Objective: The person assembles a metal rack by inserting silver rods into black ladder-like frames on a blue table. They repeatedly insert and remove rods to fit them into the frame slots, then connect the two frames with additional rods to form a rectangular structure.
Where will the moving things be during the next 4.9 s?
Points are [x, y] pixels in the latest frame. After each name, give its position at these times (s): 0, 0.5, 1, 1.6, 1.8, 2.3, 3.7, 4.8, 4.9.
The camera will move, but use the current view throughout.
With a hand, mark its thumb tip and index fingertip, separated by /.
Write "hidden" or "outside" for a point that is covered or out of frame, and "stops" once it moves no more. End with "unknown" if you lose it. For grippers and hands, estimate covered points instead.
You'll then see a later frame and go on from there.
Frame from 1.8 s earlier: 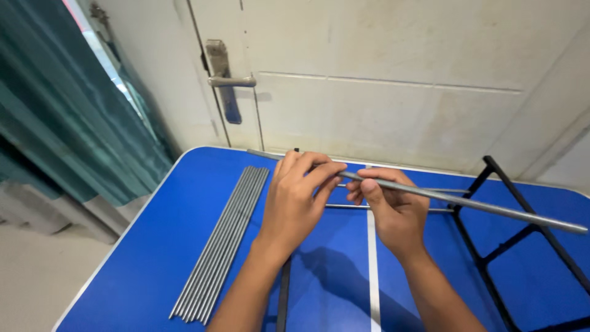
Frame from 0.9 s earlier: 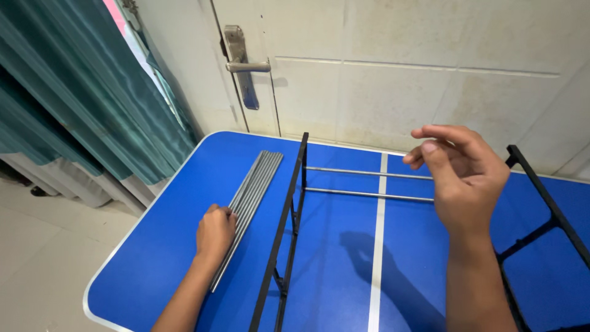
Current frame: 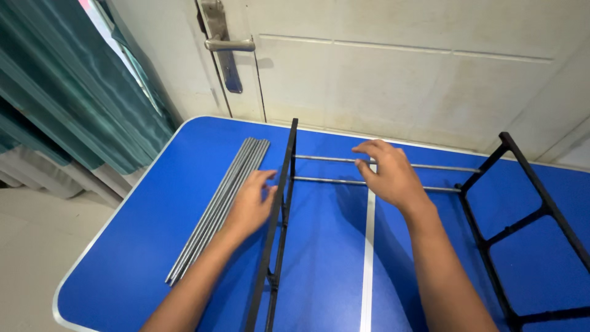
silver metal rod: [411, 166] [374, 145] [383, 149] [387, 156] [386, 152] [393, 148] [428, 176] [404, 147] [402, 143]
black ladder-like frame: [280, 219] [294, 205] [306, 207] [305, 209] [305, 209] [308, 212] [316, 214] [304, 221] [305, 222]
black ladder-like frame: [516, 227] [516, 227] [516, 227] [516, 227] [516, 227] [516, 227] [564, 288] [538, 280] [538, 280]
left hand: [275, 189]/[272, 173] [306, 178]/[306, 167] [312, 182]/[317, 172] [312, 181]/[318, 172] [313, 181]/[318, 173] [314, 182]/[321, 173] [325, 192]/[323, 187] [295, 169]/[302, 186] [294, 170]/[301, 186]
right hand: [356, 161]/[354, 149] [346, 168]/[346, 158] [320, 173]/[333, 171] [319, 173]/[338, 178] [319, 172]/[337, 175] [321, 173]/[333, 165] [536, 193]/[537, 168] [486, 133]/[492, 123] [488, 127]/[506, 110]

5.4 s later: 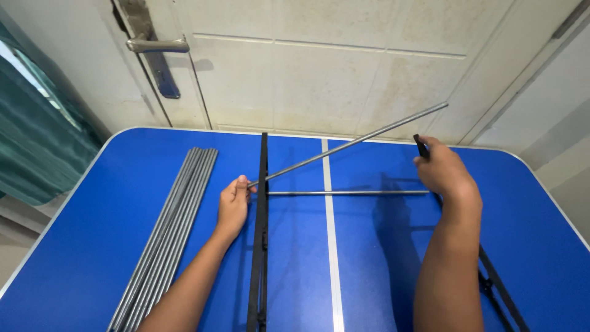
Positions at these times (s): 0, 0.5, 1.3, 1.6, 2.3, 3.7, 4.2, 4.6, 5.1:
silver metal rod: [347, 145] [350, 151] [351, 152] [350, 144] [362, 120] [225, 174] [175, 144] [180, 138] [191, 160]
black ladder-like frame: [481, 258] [510, 277] [486, 272] stops
left hand: [242, 177]/[253, 193] [246, 178]/[255, 194] [247, 177]/[256, 193] [246, 178]/[257, 188] [255, 162]/[256, 151] [255, 165]/[263, 150] [246, 156]/[255, 149] [185, 135]/[204, 145] [174, 139]/[189, 154]
right hand: [415, 159]/[422, 136] [438, 167]/[446, 161] [375, 151]/[364, 138] [379, 128]/[368, 131] [428, 103]/[409, 106] [277, 177]/[272, 155] [280, 174]/[277, 156] [283, 215]/[262, 187] [291, 200]/[280, 169]

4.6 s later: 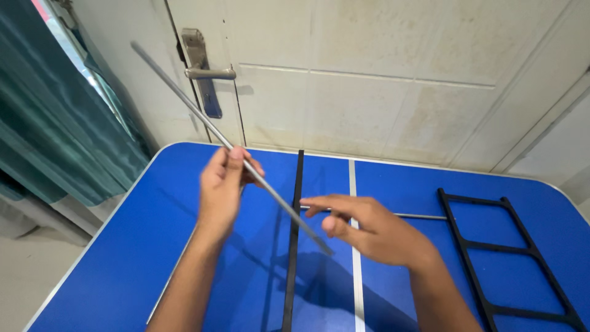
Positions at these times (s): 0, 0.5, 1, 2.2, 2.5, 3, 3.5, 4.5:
silver metal rod: [234, 151] [238, 172] [226, 199] [224, 219] hidden hidden hidden hidden
silver metal rod: [395, 215] [395, 215] [395, 215] [370, 210] [365, 213] [368, 211] [378, 208] [344, 167]
black ladder-like frame: [294, 244] [294, 244] [294, 244] [294, 244] [294, 247] [297, 244] [299, 240] [277, 273]
left hand: [237, 149]/[251, 159] [226, 153]/[236, 167] [225, 207]/[217, 205] [251, 201]/[241, 186] [299, 217]/[294, 190] [298, 197]/[299, 186] [309, 218]/[303, 212] [262, 206]/[256, 193]
right hand: [319, 225]/[300, 199] [326, 213]/[316, 185] [319, 212]/[316, 188] [322, 214]/[320, 201] [312, 215]/[312, 208] [305, 214]/[309, 207] [309, 217]/[313, 207] [322, 186]/[322, 186]

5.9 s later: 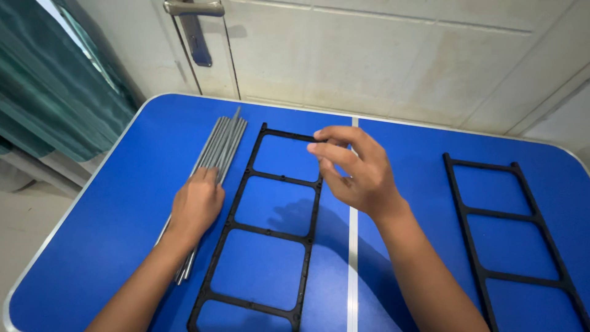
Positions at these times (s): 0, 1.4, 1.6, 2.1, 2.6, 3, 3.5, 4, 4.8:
black ladder-like frame: [524, 279] [524, 279] [524, 279] [524, 279] [504, 272] [413, 225] [279, 228] [277, 227] [274, 225]
left hand: [218, 184]/[216, 170] [220, 188]/[199, 167] [220, 190]/[198, 167] [323, 218]/[323, 193] [374, 251]/[379, 235] [348, 234]/[341, 207] [250, 208]/[238, 189] [244, 207]/[231, 195] [239, 205]/[231, 197]
right hand: [320, 153]/[313, 147] [331, 148]/[325, 134] [373, 130]/[371, 112] [475, 197]/[477, 178] [535, 261]/[545, 261] [450, 218]/[459, 217] [317, 219]/[332, 224] [312, 219]/[321, 224] [312, 215]/[319, 211]

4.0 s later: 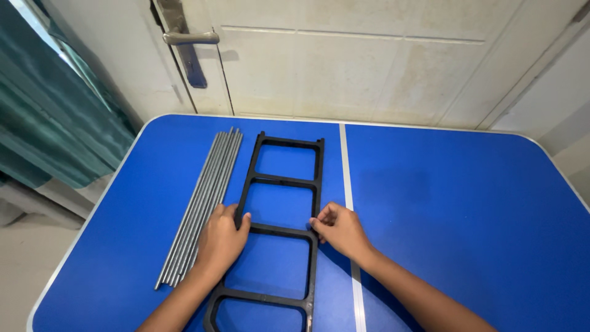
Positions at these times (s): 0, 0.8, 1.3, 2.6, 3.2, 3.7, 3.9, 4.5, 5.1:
black ladder-like frame: [277, 233] [276, 231] [272, 230] [264, 220] stops
black ladder-like frame: [278, 230] [276, 228] [272, 229] [264, 217] [264, 217] [268, 218] [268, 217] [342, 216] [433, 237]
left hand: [247, 214]/[234, 204] [242, 213]/[234, 207] [238, 213]/[231, 207] [321, 256]/[314, 225] [315, 246]/[309, 218] [237, 217]/[228, 202] [232, 223]/[230, 200] [334, 197]/[331, 178] [495, 273]/[491, 256]
right hand: [310, 220]/[319, 224] [310, 216]/[316, 212] [310, 217]/[315, 202] [362, 224]/[363, 204] [359, 228]/[365, 208] [298, 221]/[312, 202] [299, 223]/[309, 202] [366, 211]/[354, 208] [474, 239]/[470, 211]

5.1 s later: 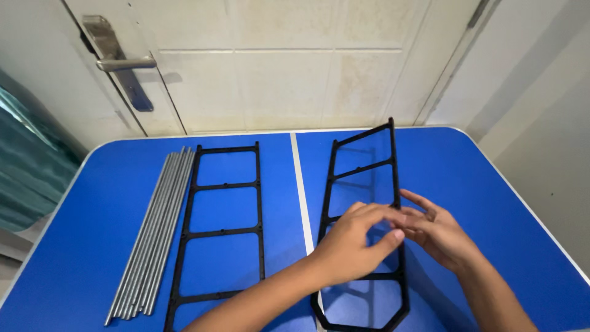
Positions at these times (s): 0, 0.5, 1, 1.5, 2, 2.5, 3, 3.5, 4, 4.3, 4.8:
black ladder-like frame: [222, 232] [222, 232] [222, 232] [222, 232] [215, 233] [244, 233] [297, 238] stops
black ladder-like frame: [361, 219] [453, 226] [458, 226] [438, 220] stops
silver metal rod: hidden hidden hidden hidden hidden hidden hidden hidden hidden [176, 206] [286, 209]
left hand: [402, 238]/[401, 226] [300, 302]/[303, 309] [237, 317]/[248, 319] [231, 305]/[244, 307] [216, 254]/[234, 253] [213, 213]/[206, 207] [264, 214]/[258, 202] [191, 204]/[184, 201] [164, 214]/[163, 212] [178, 205]/[172, 206] [277, 217]/[279, 208]
right hand: [405, 218]/[402, 194] [499, 232]/[494, 219] [500, 231]/[494, 224] [389, 211]/[390, 201] [254, 214]/[259, 206] [281, 213]/[283, 197] [332, 218]/[335, 201] [304, 202]/[306, 195] [298, 205]/[298, 198] [297, 204]/[299, 198] [289, 208]/[279, 213]

